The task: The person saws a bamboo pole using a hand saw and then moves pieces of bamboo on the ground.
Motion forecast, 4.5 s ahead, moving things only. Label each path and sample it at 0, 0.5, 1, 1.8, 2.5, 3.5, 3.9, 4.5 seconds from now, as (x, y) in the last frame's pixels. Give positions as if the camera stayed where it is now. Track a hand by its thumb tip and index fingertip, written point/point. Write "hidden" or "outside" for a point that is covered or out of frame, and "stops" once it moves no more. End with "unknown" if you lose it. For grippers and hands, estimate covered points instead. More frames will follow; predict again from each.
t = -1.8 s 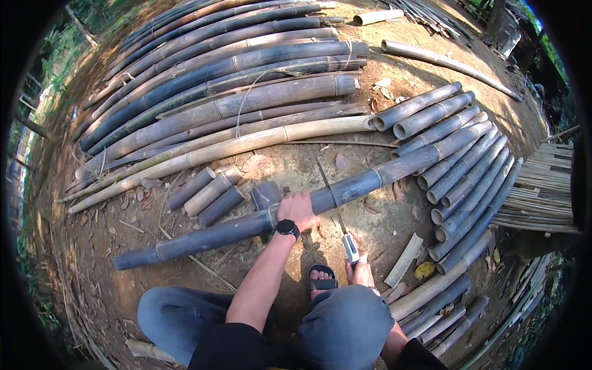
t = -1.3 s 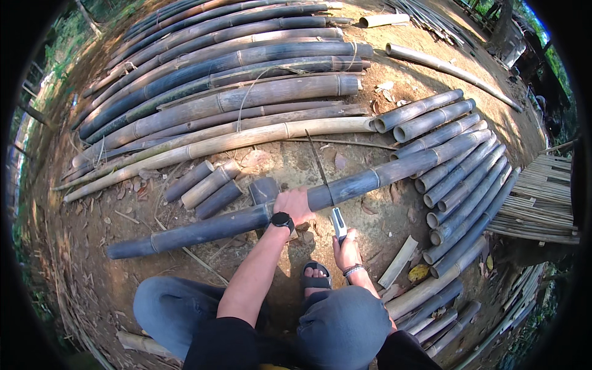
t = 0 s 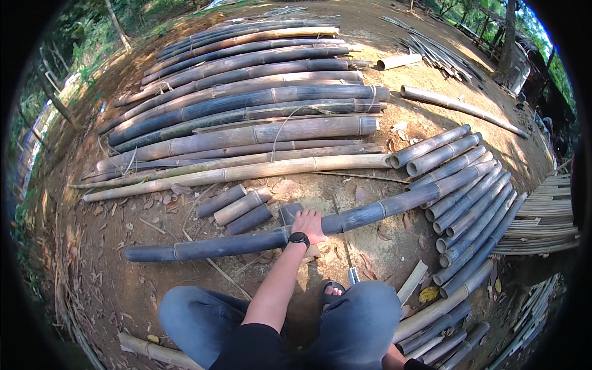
hand saw with white and black handle: (352, 267) (361, 257) (360, 257) (357, 264) (350, 256) (350, 253) (350, 257) (360, 260)
left hand: (325, 238)/(318, 216) (337, 241)/(332, 211) (337, 238)/(333, 213) (332, 234)/(323, 221) (331, 234)/(323, 221) (328, 236)/(318, 225) (330, 236)/(321, 226) (334, 237)/(324, 227)
right hand: (382, 275)/(385, 265) (321, 206)/(322, 199) (322, 211)/(326, 200) (353, 293)/(365, 287) (354, 291)/(368, 284) (351, 287)/(365, 278) (355, 291)/(369, 282) (360, 290)/(372, 282)

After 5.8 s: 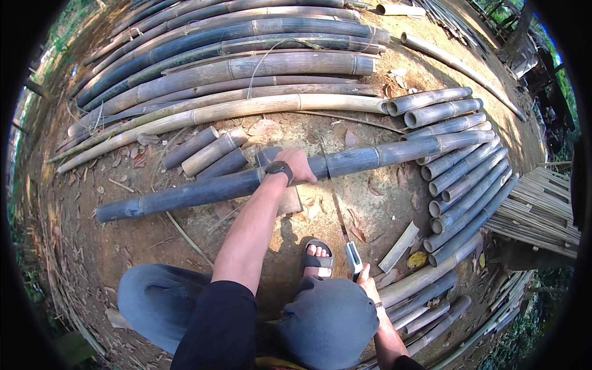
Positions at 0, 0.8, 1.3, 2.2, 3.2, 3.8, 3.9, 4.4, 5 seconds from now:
hand saw with white and black handle: (348, 241) (345, 215) (353, 242) (347, 216) (345, 211) (346, 235) (341, 204) (352, 244) (344, 219)
left hand: (312, 182)/(300, 169) (317, 188)/(305, 175) (318, 188)/(308, 177) (318, 190)/(306, 179) stops
right hand: (346, 271)/(361, 261) (346, 254)/(362, 243) (353, 269)/(367, 260) (349, 258)/(365, 248) (345, 254)/(361, 243) (347, 258)/(362, 248) (342, 239)/(356, 230) (350, 269)/(367, 255) (346, 258)/(362, 244)

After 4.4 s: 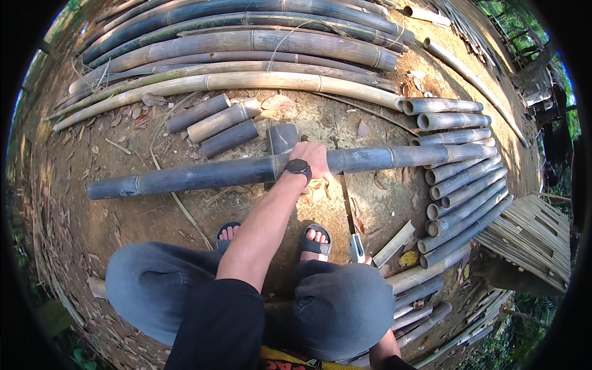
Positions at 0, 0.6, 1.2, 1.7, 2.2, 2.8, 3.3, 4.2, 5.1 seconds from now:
hand saw with white and black handle: (353, 234) (349, 208) (349, 190) (339, 233) (333, 198) (339, 194) (344, 226) (354, 187) (359, 226)
left hand: (329, 179)/(316, 162) (329, 180)/(317, 164) (335, 182)/(319, 163) (323, 179)/(322, 148) (313, 173)/(305, 152) (320, 174)/(312, 153) (317, 172)/(307, 154) (328, 174)/(320, 157) (326, 171)/(316, 152)
right hand: (348, 259)/(366, 248) (345, 248)/(362, 236) (346, 228)/(363, 215) (332, 267)/(346, 259) (330, 236)/(341, 233) (341, 232)/(350, 226) (342, 261)/(357, 251) (352, 228)/(371, 216) (353, 260)/(370, 251)

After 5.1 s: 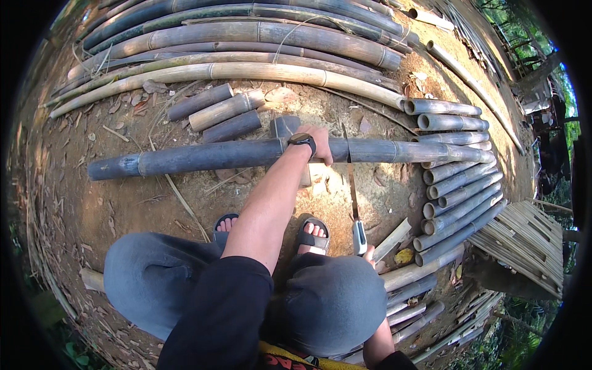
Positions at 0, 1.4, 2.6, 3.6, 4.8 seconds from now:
hand saw with white and black handle: (357, 220) (349, 200) (349, 229) (334, 210) (340, 216)
long dark blue-grey bamboo pole: (329, 150) (328, 156) (324, 157) stops
left hand: (326, 164)/(317, 146) (321, 169)/(318, 151) (314, 168)/(313, 154) (321, 177)/(314, 155) (321, 174)/(313, 152)
right hand: (350, 254)/(367, 245) (347, 236)/(363, 227) (348, 263)/(361, 252) (333, 243)/(341, 240) (345, 252)/(352, 245)

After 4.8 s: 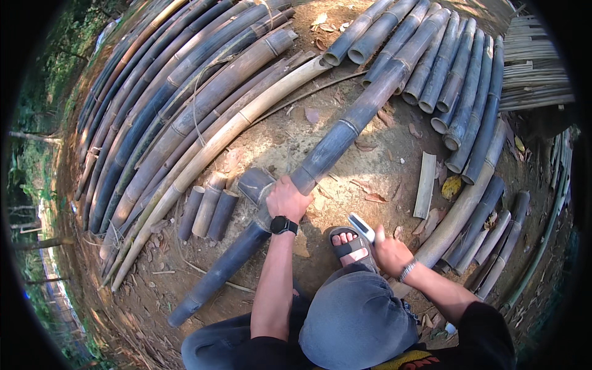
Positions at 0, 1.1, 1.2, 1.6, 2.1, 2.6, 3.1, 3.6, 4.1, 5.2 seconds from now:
hand saw with white and black handle: (350, 216) (331, 189) (356, 218) (371, 230) (342, 200) (364, 216) (337, 193) (373, 222) (346, 201) (323, 185)
right hand: (376, 243)/(380, 232) (358, 226)/(368, 206) (379, 250)/(388, 228) (393, 258)/(402, 241) (366, 229)/(376, 210) (384, 243)/(395, 228) (362, 228)/(372, 213) (380, 240)/(391, 226) (367, 232)/(378, 214) (348, 213)/(352, 202)

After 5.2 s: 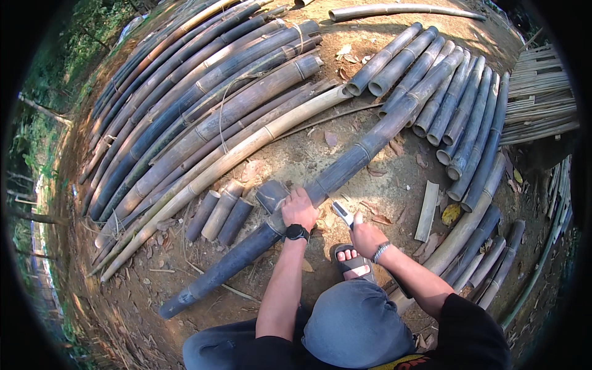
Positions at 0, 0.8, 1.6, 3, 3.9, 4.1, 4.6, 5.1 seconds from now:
hand saw with white and black handle: (334, 203) (340, 216) (348, 227) (342, 210) (368, 242) (348, 217) (377, 250) (370, 251)
right hand: (355, 230)/(359, 220) (361, 249)/(368, 238) (368, 254)/(376, 243) (365, 241)/(370, 230) (386, 268)/(395, 258) (370, 250)/(378, 242) (393, 278)/(400, 265) (381, 274)/(392, 264)

